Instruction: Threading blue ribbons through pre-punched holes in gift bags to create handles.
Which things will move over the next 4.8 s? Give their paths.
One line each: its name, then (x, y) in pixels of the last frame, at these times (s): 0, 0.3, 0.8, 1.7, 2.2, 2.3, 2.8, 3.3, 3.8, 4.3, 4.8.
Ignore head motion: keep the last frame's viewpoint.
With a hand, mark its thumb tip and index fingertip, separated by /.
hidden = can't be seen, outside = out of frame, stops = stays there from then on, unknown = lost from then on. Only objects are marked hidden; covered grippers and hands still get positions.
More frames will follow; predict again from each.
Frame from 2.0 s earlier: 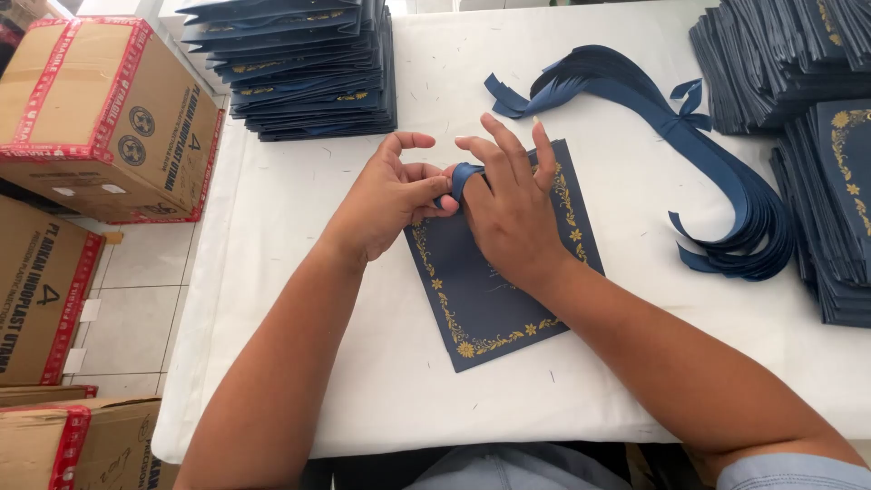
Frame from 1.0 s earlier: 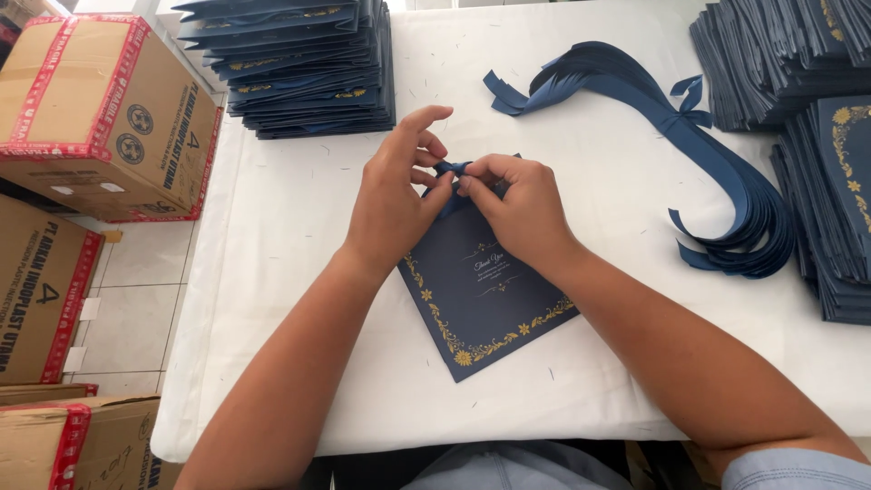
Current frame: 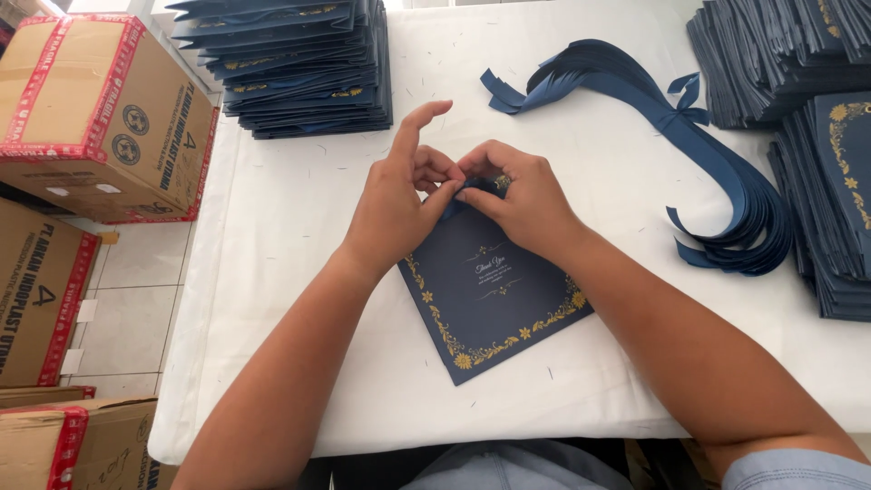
navy gift bag with gold floral print: (490, 272) (498, 283) (496, 285) (498, 283) (495, 287) (495, 289) (501, 292) stops
blue satin ribbon: (459, 195) (460, 201) (454, 208) (467, 193) (462, 202) (460, 203) (464, 193) (461, 201) (471, 199) (471, 205) (474, 206)
left hand: (456, 186)/(444, 101) (441, 170)/(440, 93) (449, 182)/(402, 101) (468, 172)/(469, 155) (460, 174)/(464, 169) (462, 179)/(466, 166) (447, 156)/(454, 155) (443, 152)/(447, 154) (474, 177)/(483, 163) (478, 179)/(468, 200) (478, 178)/(476, 203)
right hand: (456, 192)/(458, 173) (457, 185)/(469, 179) (464, 181)/(468, 187) (476, 165)/(481, 163) (467, 179)/(474, 177) (463, 181)/(471, 177) (469, 166)/(469, 169) (465, 169)/(465, 185) (472, 163)/(485, 163) (485, 159)/(485, 159) (470, 182)/(475, 171)

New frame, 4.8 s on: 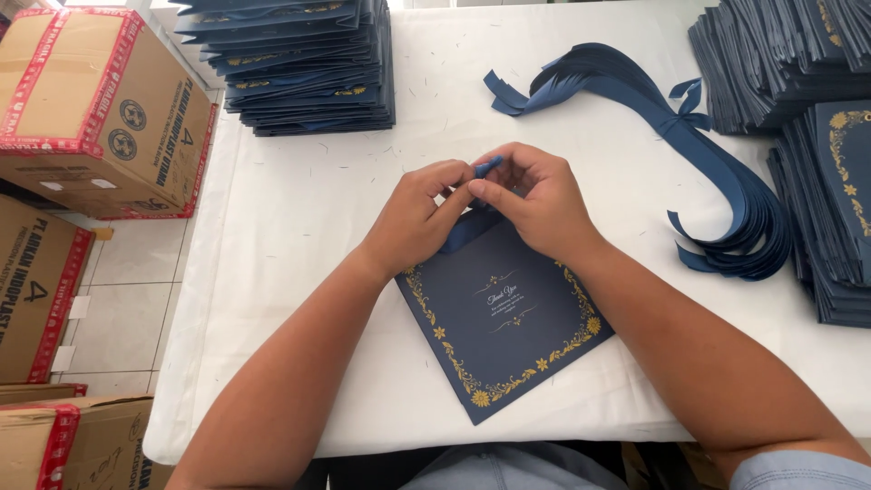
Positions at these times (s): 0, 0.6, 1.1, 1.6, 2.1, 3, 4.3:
navy gift bag with gold floral print: (499, 299) (499, 299) (499, 299) (499, 299) (499, 299) (499, 299) (562, 312)
blue satin ribbon: (475, 207) (479, 206) (476, 208) (480, 209) (484, 209) (481, 211) (553, 353)
left hand: (479, 179)/(476, 204) (480, 175)/(484, 189) (475, 175)/(476, 193) (479, 183)/(477, 194) (477, 189)/(472, 199) (470, 189)/(468, 199) (545, 416)/(508, 392)
right hand: (471, 183)/(476, 172) (483, 169)/(486, 163) (494, 156)/(492, 165) (481, 174)/(482, 166) (477, 186)/(487, 180) (481, 182)/(487, 181) (555, 323)/(552, 314)

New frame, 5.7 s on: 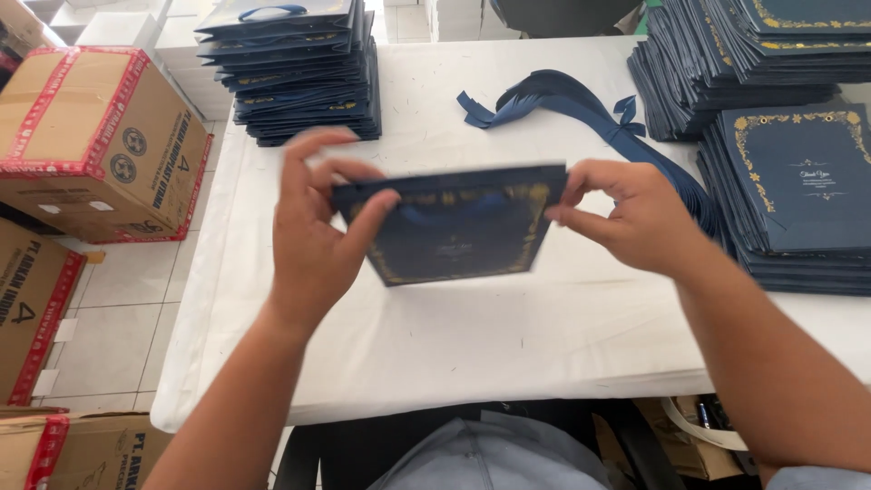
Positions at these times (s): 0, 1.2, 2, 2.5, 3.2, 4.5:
navy gift bag with gold floral print: (453, 226) (461, 274) stops
blue satin ribbon: hidden (646, 146) (404, 194) (500, 233) (583, 195) (579, 209)
left hand: (391, 194)/(349, 144) (501, 273)/(503, 206) (487, 285)/(474, 182) (402, 233)/(405, 232) (463, 231)/(464, 226) (446, 227)/(455, 225)
right hand: (550, 213)/(568, 211) (643, 150)/(648, 149) (462, 251)/(462, 251) (611, 242)/(610, 245) (466, 210)/(459, 224) (460, 229)/(454, 230)

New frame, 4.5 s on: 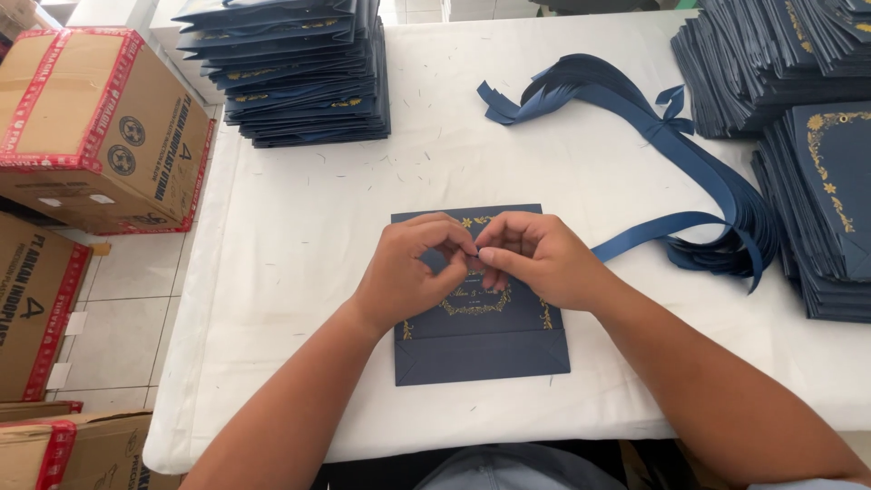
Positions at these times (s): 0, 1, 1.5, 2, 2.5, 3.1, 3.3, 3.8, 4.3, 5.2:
navy gift bag with gold floral print: (476, 295) (476, 295) (476, 295) (476, 295) (476, 295) (476, 295) (476, 295) (476, 295) (476, 329) (484, 340)
left hand: (467, 254)/(478, 254) (476, 248)/(480, 239) (474, 246)/(480, 239) (467, 249)/(474, 244) (474, 262)/(478, 255) (472, 252)/(473, 246) (471, 249)/(473, 246) (480, 243)/(478, 222) (459, 263)/(446, 247) (466, 266)/(459, 254)
right hand: (483, 254)/(475, 254) (485, 245)/(484, 248) (485, 246)/(484, 242) (483, 246)/(480, 240) (483, 254)/(478, 256) (483, 248)/(482, 249) (482, 243)/(479, 243) (485, 240)/(488, 244) (488, 243)/(494, 247) (482, 251)/(490, 254)

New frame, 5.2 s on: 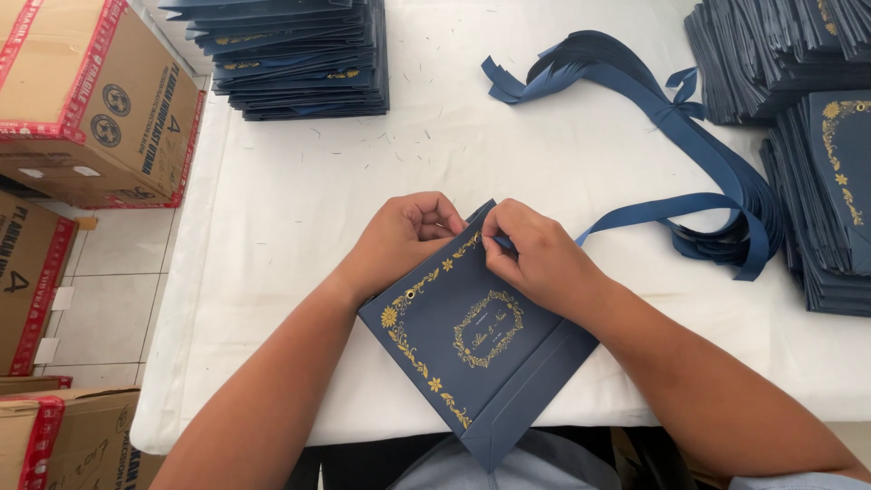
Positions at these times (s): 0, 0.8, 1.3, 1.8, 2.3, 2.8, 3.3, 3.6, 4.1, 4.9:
blue satin ribbon: (637, 214) (634, 215) (636, 214) (635, 214) (603, 228) (605, 214) (477, 181) (466, 189) (465, 208) (399, 164)
left hand: (469, 251)/(461, 239) (471, 244)/(466, 232) (471, 246)/(462, 202) (456, 234)/(448, 200) (419, 191)/(420, 179) (488, 254)/(492, 224) (473, 234)/(455, 185) (455, 261)/(445, 240) (466, 265)/(467, 244) (375, 152)/(423, 144)
right hand: (485, 236)/(493, 239) (483, 244)/(486, 245) (477, 242)/(482, 246) (462, 266)/(473, 226) (479, 254)/(479, 200) (511, 242)/(485, 209) (500, 205)/(488, 198) (484, 213)/(475, 222) (488, 181)/(472, 195) (452, 261)/(457, 269)

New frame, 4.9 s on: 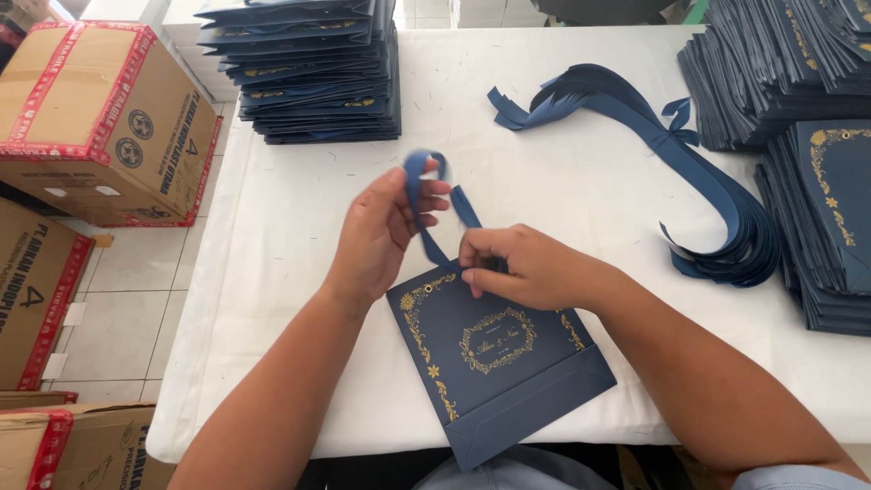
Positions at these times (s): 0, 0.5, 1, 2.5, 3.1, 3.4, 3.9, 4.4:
blue satin ribbon: (415, 184) (352, 184) (471, 265) (483, 294) (486, 297) (488, 299) (501, 302) (501, 305)
left hand: (394, 173)/(438, 166) (322, 149)/(356, 158) (474, 231)/(507, 203) (470, 227)/(468, 216) (473, 226)/(469, 221) (472, 225)/(472, 218) (479, 236)/(480, 218) (487, 250)/(484, 230)
right hand: (463, 275)/(468, 282) (461, 291)/(496, 295) (471, 240)/(480, 233) (481, 232)/(486, 241) (474, 238)/(487, 233) (477, 223)/(476, 228) (488, 226)/(485, 245) (483, 240)/(485, 252)

